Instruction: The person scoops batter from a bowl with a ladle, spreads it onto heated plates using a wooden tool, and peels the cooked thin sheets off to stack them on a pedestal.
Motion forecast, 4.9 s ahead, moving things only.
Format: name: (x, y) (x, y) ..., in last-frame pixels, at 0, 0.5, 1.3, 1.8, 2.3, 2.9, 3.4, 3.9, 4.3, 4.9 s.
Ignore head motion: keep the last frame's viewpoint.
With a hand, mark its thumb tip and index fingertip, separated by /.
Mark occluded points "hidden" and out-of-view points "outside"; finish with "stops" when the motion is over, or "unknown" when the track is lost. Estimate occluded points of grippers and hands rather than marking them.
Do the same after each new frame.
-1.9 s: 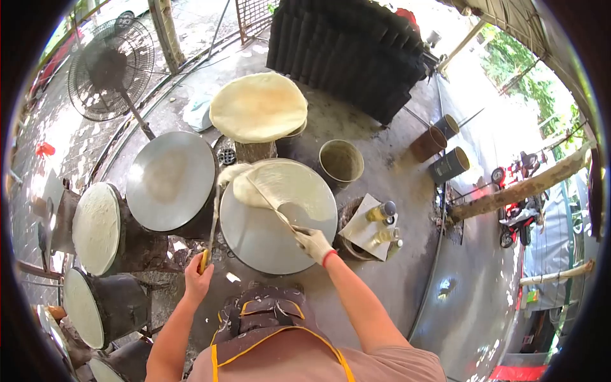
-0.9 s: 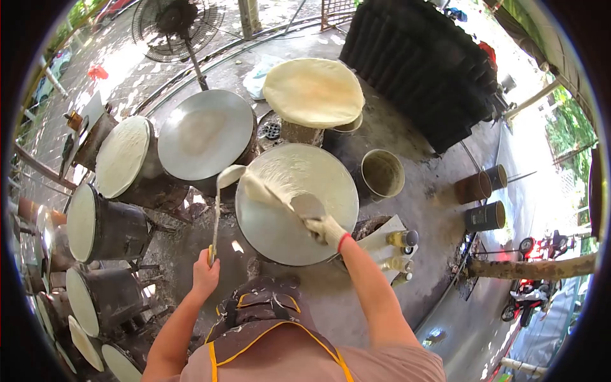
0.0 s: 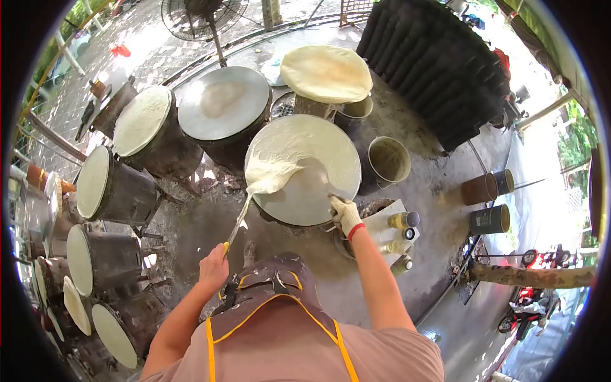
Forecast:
long-handled metal ladle: (243, 212) (218, 209) (126, 233) (154, 248) (209, 272) (213, 250) (212, 239) (228, 251) (235, 251) (270, 213)
flat wooden spreader stick: (331, 193) (253, 236) (243, 226) (287, 240) (309, 249) (344, 212) (314, 227) (330, 217) (318, 204) (291, 233)
left hand: (225, 257)/(223, 248) (196, 248)/(196, 237) (127, 268)/(130, 261) (154, 285)/(158, 279) (212, 313)/(214, 304) (208, 289)/(211, 282) (203, 278)/(205, 273) (216, 283)/(218, 280) (228, 280)/(227, 280) (270, 241)/(267, 241)
right hand: (326, 201)/(323, 198) (255, 232)/(254, 229) (241, 227)/(245, 228) (277, 245)/(278, 245) (311, 264)/(313, 261) (341, 226)/(346, 221) (314, 231)/(317, 225) (327, 218)/(330, 214) (323, 217)/(320, 213) (296, 248)/(293, 244)

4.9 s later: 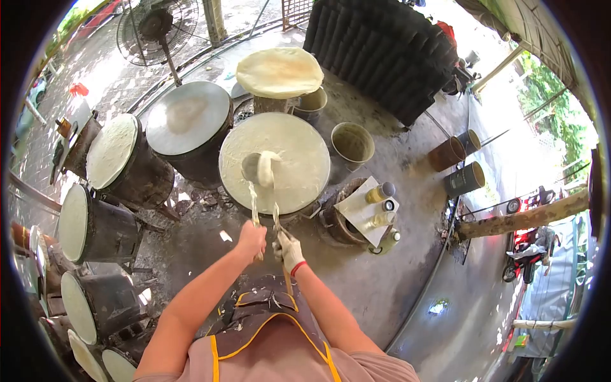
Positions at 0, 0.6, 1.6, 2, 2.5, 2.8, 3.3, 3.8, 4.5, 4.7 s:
long-handled metal ladle: (254, 201) (232, 226) (183, 96) (183, 90) (172, 90) (164, 93) (151, 95) (130, 107) (101, 123) (94, 139)
flat wooden spreader stick: (277, 220) (320, 213) (209, 122) (196, 122) (202, 125) (196, 121) (184, 104) (182, 104) (172, 103) (180, 117)
left hand: (259, 228)/(256, 229) (234, 247)/(230, 252) (172, 119)/(172, 118) (165, 114)/(167, 110) (152, 116)/(155, 107) (143, 118)/(150, 104) (129, 120)/(136, 107) (113, 134)/(116, 122) (106, 141)/(107, 141) (101, 155)/(101, 154)
right hand: (285, 233)/(282, 231) (315, 216)/(313, 212) (201, 134)/(207, 132) (193, 129)/(202, 127) (196, 127)/(201, 127) (190, 119)/(196, 118) (183, 111)/(186, 111) (184, 110)/(188, 110) (184, 105)/(185, 109) (196, 111)/(196, 116)

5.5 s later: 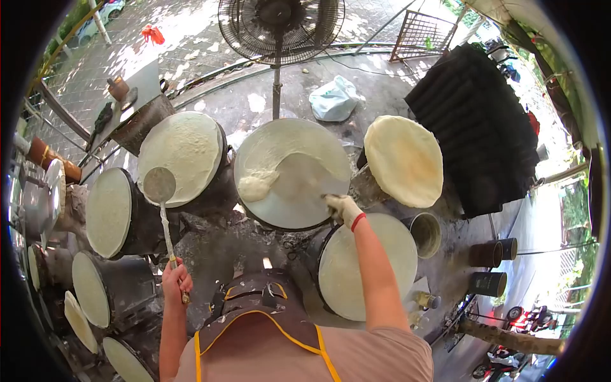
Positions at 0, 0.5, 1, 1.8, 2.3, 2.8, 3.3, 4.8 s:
long-handled metal ladle: (166, 229) (140, 236) (120, 238) (168, 276) (194, 281) (175, 260) (166, 250) (234, 224)
flat wooden spreader stick: (325, 195) (244, 242) (236, 230) (270, 256) (313, 242) (331, 206) (304, 221) (307, 226)
left hand: (180, 264)/(179, 260) (142, 270)/(147, 262) (121, 272)/(125, 265) (174, 308)/(177, 300) (198, 315)/(200, 305) (175, 296)/(179, 287) (168, 285)/(171, 277) (238, 256)/(234, 254)
right hand: (323, 202)/(318, 201) (245, 242)/(243, 243) (226, 231)/(229, 232) (274, 263)/(272, 264) (308, 247)/(310, 246) (326, 213)/(333, 214) (301, 227)/(306, 221) (314, 238)/(310, 236)

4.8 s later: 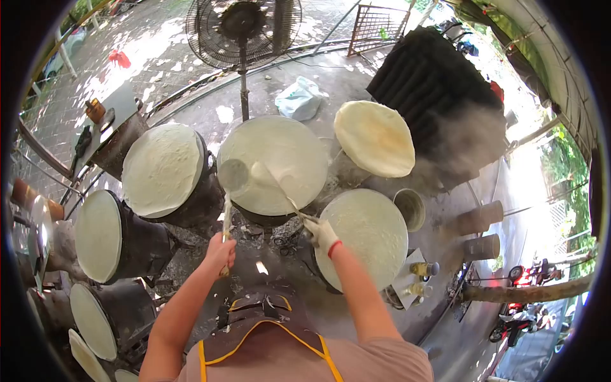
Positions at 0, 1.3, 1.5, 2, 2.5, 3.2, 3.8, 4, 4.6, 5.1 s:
long-handled metal ladle: (227, 212) (102, 292) (83, 298) (75, 310) (76, 297) (82, 257) (101, 249) (128, 242) (163, 230) (139, 323)
flat wooden spreader stick: (295, 208) (156, 218) (112, 201) (97, 202) (113, 192) (189, 159) (250, 110) (356, 53) (355, 146) (193, 211)
thin round cooked sheet: (98, 236) (98, 236) (98, 236) (94, 238) (104, 226) (159, 172) (213, 152) (346, 115) (372, 136) (372, 136)
thin round cooked sheet: (162, 170) (162, 170) (162, 170) (162, 170) (162, 170) (185, 161) (213, 152) (342, 113) hidden hidden
left hand: (235, 242)/(231, 241) (117, 309)/(115, 309) (95, 314)/(94, 312) (84, 322)/(83, 320) (85, 311)/(84, 308) (86, 275)/(87, 273) (108, 268)/(108, 265) (134, 261)/(135, 258) (167, 258)/(169, 252) (159, 337)/(161, 334)
right hand: (304, 218)/(300, 218) (158, 237)/(161, 235) (113, 215)/(119, 211) (96, 216)/(103, 213) (109, 201)/(115, 201) (180, 165)/(193, 163) (235, 118)/(240, 116) (352, 74)/(354, 72) (361, 150)/(364, 149) (219, 219)/(208, 206)

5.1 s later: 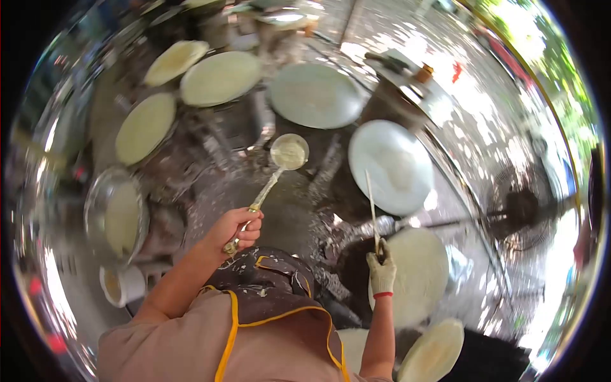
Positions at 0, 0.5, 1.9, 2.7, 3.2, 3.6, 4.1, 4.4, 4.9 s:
long-handled metal ladle: (267, 188) (113, 222) (115, 222) (52, 218) (51, 173) (126, 128) (346, 126) (411, 146) (414, 162)
flat wooden spreader stick: (375, 229) (147, 179) (118, 204) (78, 191) (84, 159) (175, 128) (352, 192) (388, 214) (392, 201)
left hand: (255, 214)/(259, 218) (121, 231)/(122, 234) (120, 228)/(120, 230) (58, 221)/(58, 225) (57, 188)/(57, 191) (126, 151)/(124, 154) (331, 134)/(323, 131) (382, 158)/(382, 154) (384, 156)/(390, 155)
right hand: (371, 257)/(381, 244) (154, 189)/(155, 184) (119, 202)/(122, 203) (76, 187)/(78, 188) (87, 163)/(88, 161) (175, 135)/(179, 132) (344, 213)/(353, 202) (381, 217)/(387, 215) (383, 201)/(387, 206)

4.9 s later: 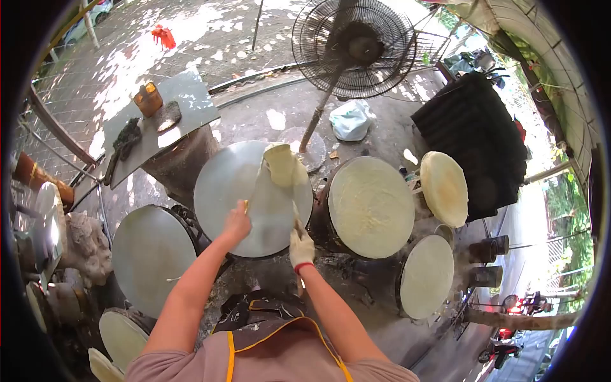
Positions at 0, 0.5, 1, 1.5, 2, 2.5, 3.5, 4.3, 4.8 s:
long-handled metal ladle: (260, 177) (229, 170) (208, 181) (186, 217) (186, 227) (181, 247) (241, 281) (176, 281) (151, 342)
flat wooden spreader stick: (297, 220) (295, 219) (264, 202) (299, 204) (250, 197) (278, 197) (270, 218) (227, 288) (252, 277)
left hand: (244, 216)/(243, 206) (213, 207)/(213, 195) (183, 221)/(188, 200) (172, 254)/(174, 232) (188, 275)/(180, 260) (208, 278)/(204, 275) (257, 324)/(246, 314) (199, 330)/(196, 320) (176, 371)/(175, 364)
right hand: (296, 233)/(300, 225) (286, 220)/(287, 214) (268, 213)/(269, 209) (286, 206)/(286, 203) (265, 206)/(263, 204) (279, 199)/(276, 200) (289, 213)/(285, 216) (231, 288)/(228, 284) (243, 277)/(245, 276)

